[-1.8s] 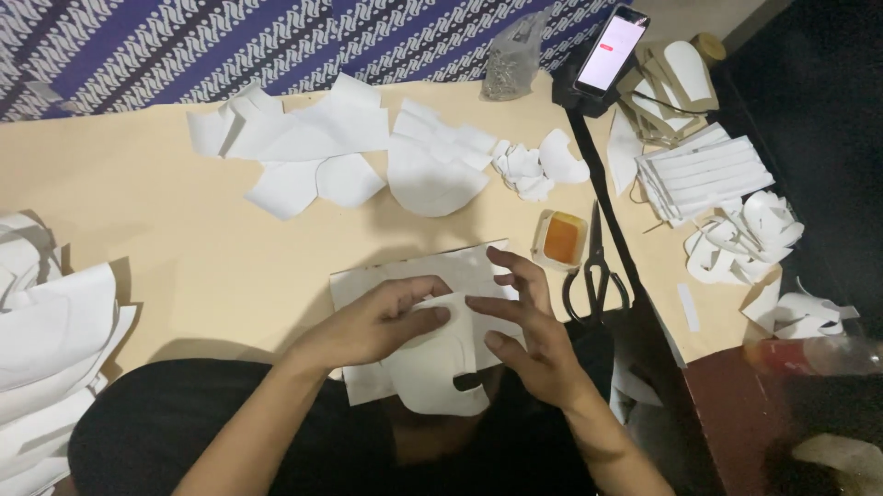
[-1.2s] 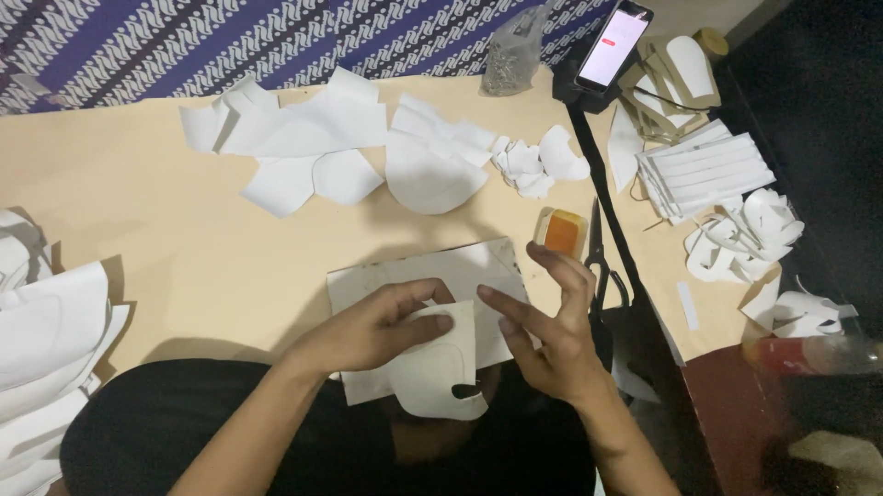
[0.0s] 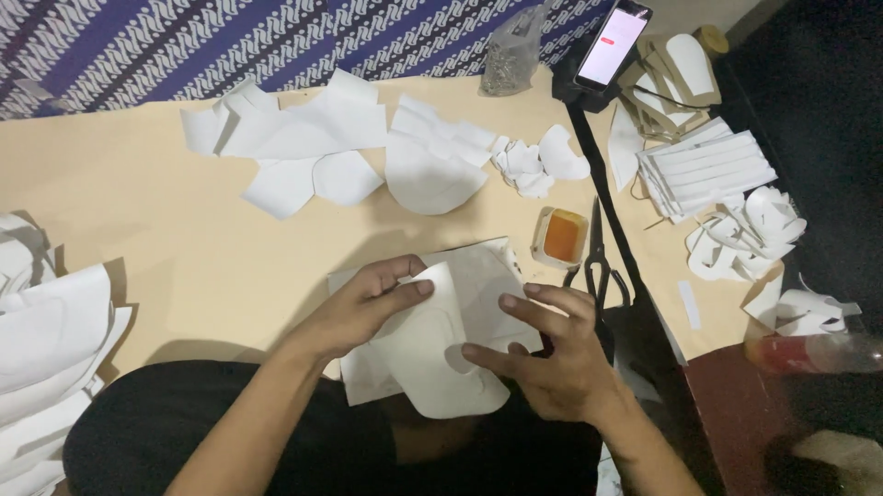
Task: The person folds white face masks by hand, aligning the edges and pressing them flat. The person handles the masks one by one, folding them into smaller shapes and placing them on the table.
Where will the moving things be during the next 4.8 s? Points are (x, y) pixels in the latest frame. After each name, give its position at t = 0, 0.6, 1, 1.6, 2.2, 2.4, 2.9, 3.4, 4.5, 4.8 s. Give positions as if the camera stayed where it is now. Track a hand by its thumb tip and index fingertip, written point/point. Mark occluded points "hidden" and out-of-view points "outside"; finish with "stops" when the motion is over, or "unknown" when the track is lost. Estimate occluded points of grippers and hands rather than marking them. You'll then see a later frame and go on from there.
white rounded mask piece: (428, 351) (429, 385) (426, 366) (448, 271) (400, 249) (397, 244) (408, 259) (428, 276) (408, 269) (405, 270)
left hand: (432, 284)/(440, 291) (451, 318)/(455, 330) (436, 299)/(439, 310) (447, 343)/(457, 271) (435, 249)/(402, 222) (435, 249)/(403, 218) (450, 279)/(420, 249) (459, 297)/(459, 259) (439, 276)/(433, 250) (437, 281)/(429, 248)
right hand: (513, 343)/(471, 350) (522, 305)/(466, 295) (490, 368)/(478, 366) (503, 304)/(579, 242) (544, 241)/(570, 230) (559, 247)/(567, 240) (553, 287)/(569, 281) (505, 320)/(480, 271) (484, 377)/(461, 337) (490, 392)/(463, 339)

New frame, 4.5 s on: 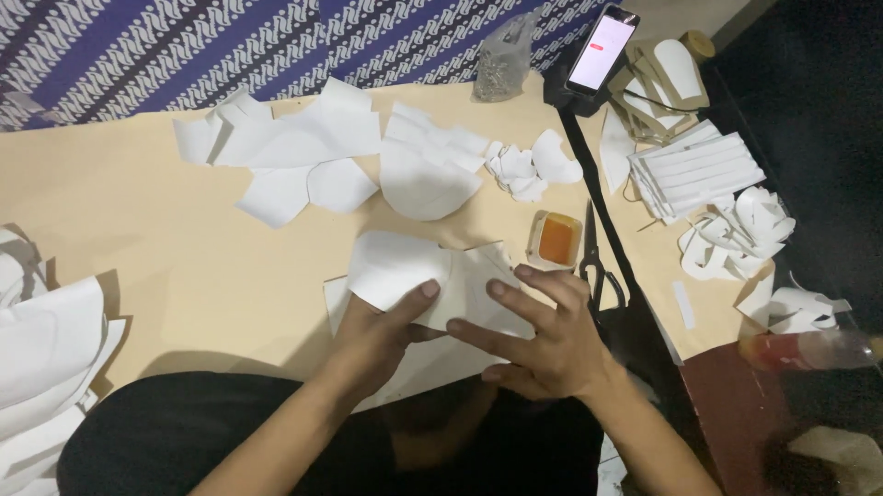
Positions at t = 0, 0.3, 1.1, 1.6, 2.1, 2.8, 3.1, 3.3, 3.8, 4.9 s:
white rounded mask piece: (403, 273) (400, 274) (391, 257) (437, 258) (417, 198) stops
left hand: (433, 278)/(427, 253) (431, 284)/(424, 251) (404, 263)/(402, 230) (369, 237)/(412, 229) (382, 190)/(363, 174) (510, 263)/(508, 216) (574, 275)/(561, 207) (564, 277)/(555, 214) (509, 221)/(520, 185) (58, 57)/(27, 53)
right hand: (480, 378)/(456, 339) (486, 393)/(458, 341) (537, 342)/(550, 276) (492, 261)/(534, 232) (464, 213)/(516, 165) (602, 271)/(607, 238) (586, 270)/(577, 233) (573, 288)/(562, 280) (613, 329)/(652, 300) (548, 321)/(581, 281)

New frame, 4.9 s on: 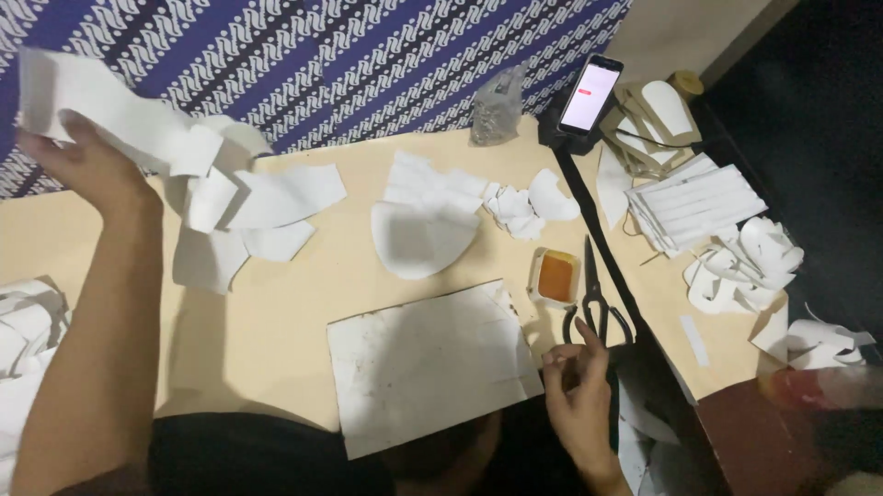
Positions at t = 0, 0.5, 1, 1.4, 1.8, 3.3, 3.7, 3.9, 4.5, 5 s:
white rounded mask piece: hidden hidden hidden hidden hidden (431, 192) (429, 183) (430, 161) (529, 336) (690, 361)
long white mask piece: (117, 117) (270, 221) (448, 342) (462, 330) (621, 345) (409, 363) (409, 363) (409, 363) (409, 363) (426, 333)
long white mask piece: (210, 220) (228, 270) (261, 361) (313, 385) (306, 387) (239, 227) stops
right hand: (549, 362)/(580, 321) (538, 359)/(569, 317) (488, 368)/(556, 328) (480, 344)/(542, 302) (653, 358)/(656, 348) (506, 375)/(565, 341) (506, 368)/(552, 333) (515, 370)/(556, 334) (537, 366)/(535, 363) (669, 414)/(672, 367)

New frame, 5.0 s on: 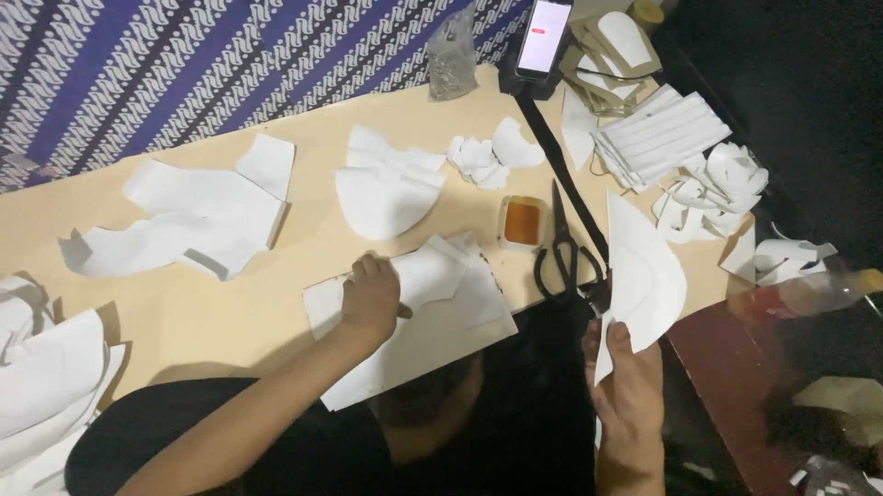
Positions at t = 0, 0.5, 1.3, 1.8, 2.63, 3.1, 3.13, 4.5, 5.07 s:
white rounded mask piece: (642, 276) (618, 272) (538, 240) (508, 248) (512, 228) (497, 218) (499, 219) (485, 235) (469, 232)
long white mask piece: (403, 287) (348, 231) (372, 283) (419, 285) (394, 320) (384, 321) (384, 322) (377, 342) (382, 340)
left hand: (412, 318)/(371, 258) (298, 211)/(319, 190) (330, 297)/(350, 272) (409, 286)/(403, 240) (398, 287)/(407, 276) (382, 280)/(401, 268) (382, 281)/(401, 268) (392, 307)/(406, 298) (402, 283)/(404, 293)
right hand: (614, 319)/(622, 281) (604, 338)/(581, 261) (494, 315)/(504, 244) (472, 340)/(471, 270) (448, 291)/(482, 251) (441, 276)/(474, 239) (440, 278)/(474, 241) (431, 292)/(465, 257) (422, 294)/(458, 259)

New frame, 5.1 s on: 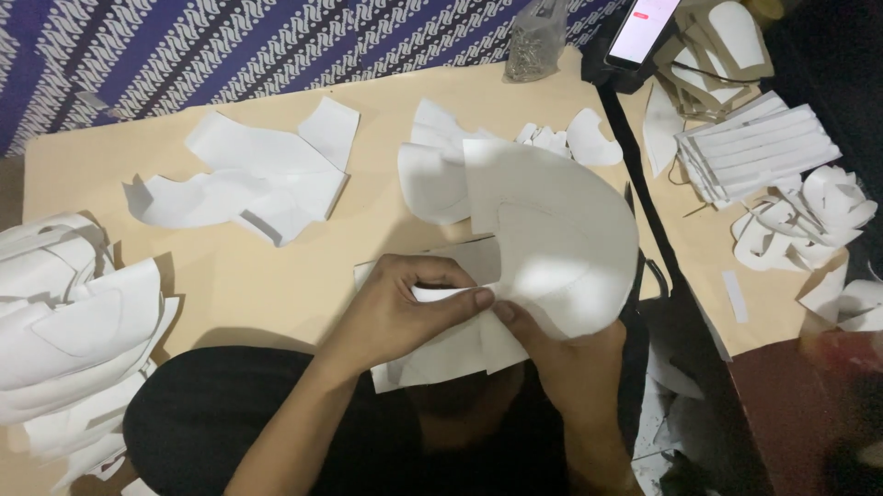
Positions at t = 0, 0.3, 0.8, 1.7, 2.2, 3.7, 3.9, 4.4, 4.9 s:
white rounded mask piece: (555, 241) (527, 240) (521, 228) (499, 206) (526, 190) (479, 197) (493, 205) (536, 292) (469, 360)
long white mask piece: (448, 344) (450, 335) (446, 332) (442, 316) (443, 283) (447, 298) (454, 298) (377, 279) (391, 361)
left hand: (489, 294)/(487, 305) (484, 276)/(478, 289) (476, 269)/(470, 279) (466, 249)/(459, 251) (486, 295)/(469, 269) (478, 271)/(461, 266) (479, 269)/(463, 261) (485, 307)/(483, 309) (409, 336)/(412, 332)
right hand: (501, 306)/(539, 269) (495, 294)/(505, 258) (495, 314)/(505, 257) (491, 319)/(494, 257) (488, 295)/(522, 235) (472, 304)/(506, 243) (477, 295)/(498, 256) (571, 294)/(539, 235) (510, 333)/(503, 323)

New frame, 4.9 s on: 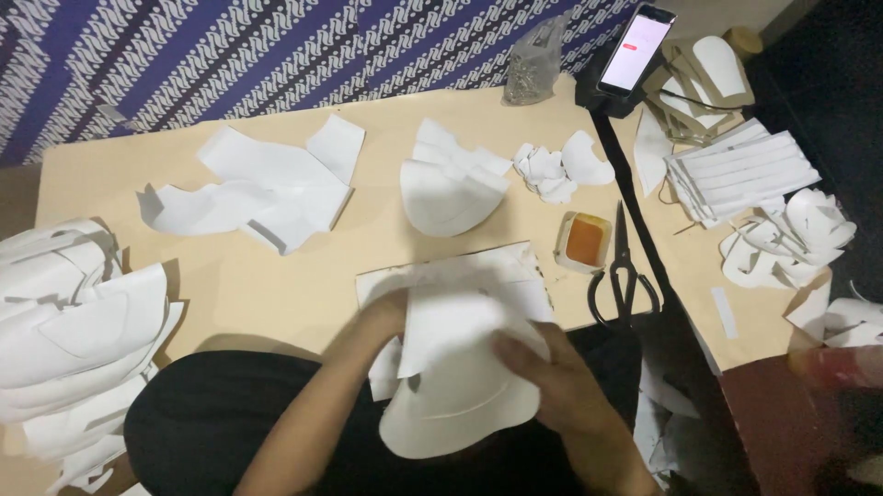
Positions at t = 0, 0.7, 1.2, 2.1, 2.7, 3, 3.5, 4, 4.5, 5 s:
white rounded mask piece: (465, 365) (504, 376) (514, 381) (501, 344) (484, 341) (479, 336) (482, 342) (477, 351) stops
long white mask piece: (389, 365) (409, 269) (407, 309) (466, 262) (473, 225) (469, 222) (478, 224) (478, 228) (484, 232) (475, 227)
left hand: (407, 343)/(410, 339) (384, 238)/(404, 208) (409, 270)/(443, 264) (451, 251)/(471, 229) (462, 264)/(483, 232) (454, 267)/(480, 232) (453, 282)/(492, 246) (457, 285)/(489, 245) (468, 301)/(494, 246) (460, 301)/(486, 247)
right hand: (504, 335)/(498, 329) (508, 368)/(492, 349) (509, 352)/(500, 330) (508, 309)/(500, 281) (506, 303)/(508, 282) (499, 303)/(506, 281) (505, 311)/(512, 291) (505, 314)/(512, 291) (499, 319)/(508, 297) (513, 317)/(523, 332)

